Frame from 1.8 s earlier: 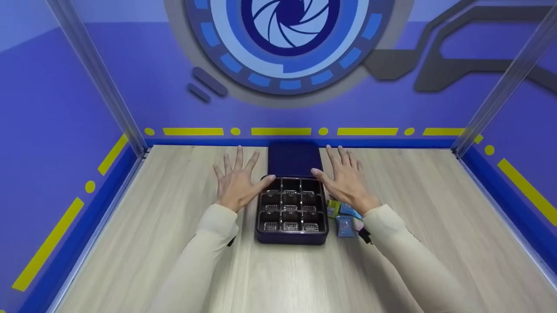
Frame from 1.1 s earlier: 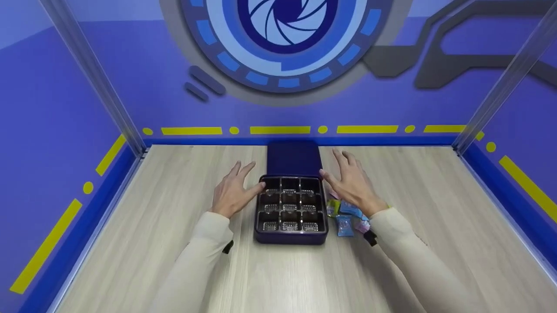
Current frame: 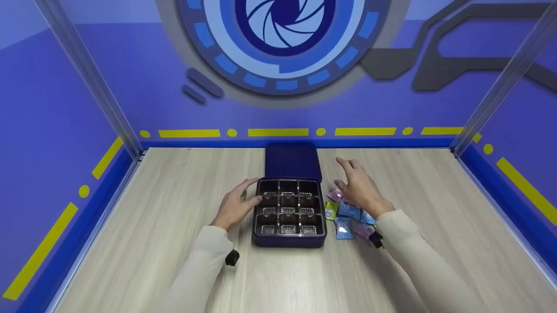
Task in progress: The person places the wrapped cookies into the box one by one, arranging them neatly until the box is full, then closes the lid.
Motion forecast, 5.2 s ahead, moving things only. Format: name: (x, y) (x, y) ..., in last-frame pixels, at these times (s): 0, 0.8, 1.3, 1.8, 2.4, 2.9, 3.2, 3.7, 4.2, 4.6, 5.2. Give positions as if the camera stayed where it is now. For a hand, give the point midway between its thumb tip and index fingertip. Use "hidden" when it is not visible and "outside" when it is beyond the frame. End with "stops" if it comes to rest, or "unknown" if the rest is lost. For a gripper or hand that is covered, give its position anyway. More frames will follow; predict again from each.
pink wrapped cookie: (335, 196) (335, 196) (335, 196) (335, 196) (335, 195) (334, 194) (334, 192) (336, 191) (339, 186) (333, 183) (324, 185)
right hand: (338, 172) (342, 184) (340, 191) (338, 196) (337, 199) (336, 196) (337, 196) (336, 194) (340, 189) (335, 186) (325, 189)

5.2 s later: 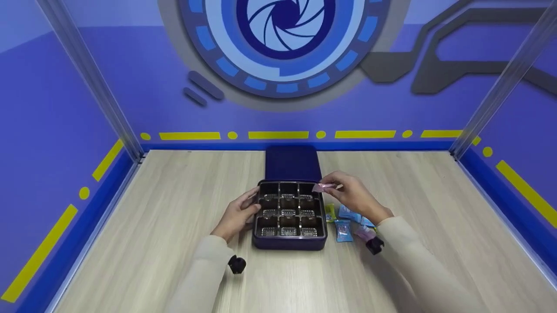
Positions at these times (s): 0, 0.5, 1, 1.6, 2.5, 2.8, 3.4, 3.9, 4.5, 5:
pink wrapped cookie: (324, 187) (313, 189) (305, 194) (294, 203) (279, 212) (274, 215) (269, 222) (266, 225) stops
right hand: (325, 191) (315, 194) (308, 198) (298, 207) (283, 215) (278, 218) (272, 225) stops

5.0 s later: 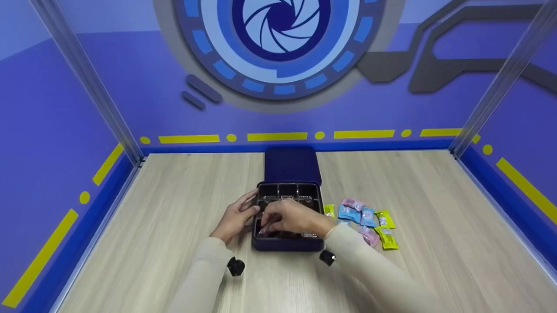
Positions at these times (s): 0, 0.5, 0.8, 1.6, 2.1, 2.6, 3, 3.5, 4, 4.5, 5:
right hand: (270, 230) (270, 226) (273, 221) (290, 211) (306, 205) (321, 201) (332, 198) (343, 198) (352, 203) stops

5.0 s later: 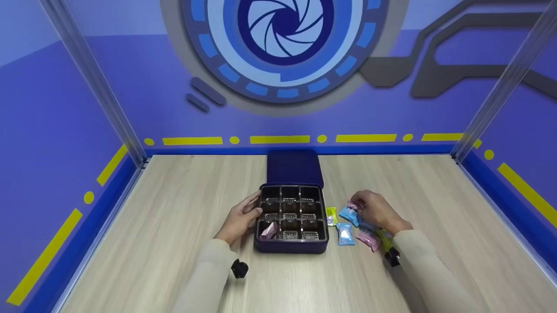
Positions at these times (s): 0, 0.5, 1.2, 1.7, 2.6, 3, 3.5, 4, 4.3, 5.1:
pink wrapped cookie: (353, 206) (355, 202) (357, 202) (357, 202) (351, 196) (346, 195) (339, 195) (333, 198) (327, 201) (315, 208)
right hand: (356, 209) (355, 206) (356, 204) (357, 204) (352, 198) (348, 198) (340, 199) (334, 202) (330, 204) (318, 211)

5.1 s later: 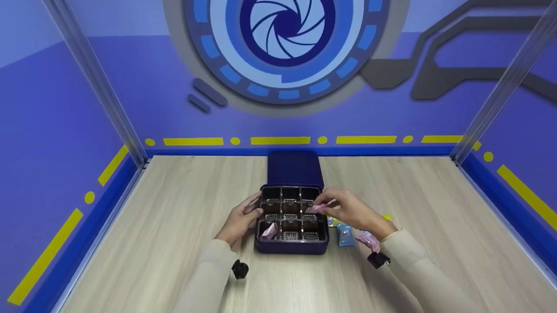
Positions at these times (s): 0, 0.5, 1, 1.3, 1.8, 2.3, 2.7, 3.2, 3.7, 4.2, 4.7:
pink wrapped cookie: (316, 209) (309, 213) (302, 218) (297, 222) (295, 225) (293, 227) (292, 229) stops
right hand: (319, 212) (312, 217) (305, 221) (301, 224) (298, 228) (296, 230) (294, 232) stops

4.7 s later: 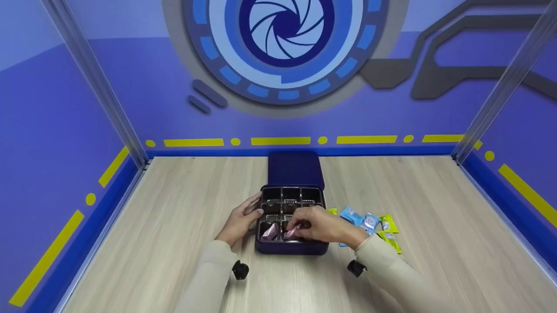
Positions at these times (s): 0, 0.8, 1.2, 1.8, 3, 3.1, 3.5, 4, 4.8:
right hand: (294, 235) (294, 234) (296, 230) (306, 224) (339, 228) (341, 228) (350, 227) (360, 229) (364, 241)

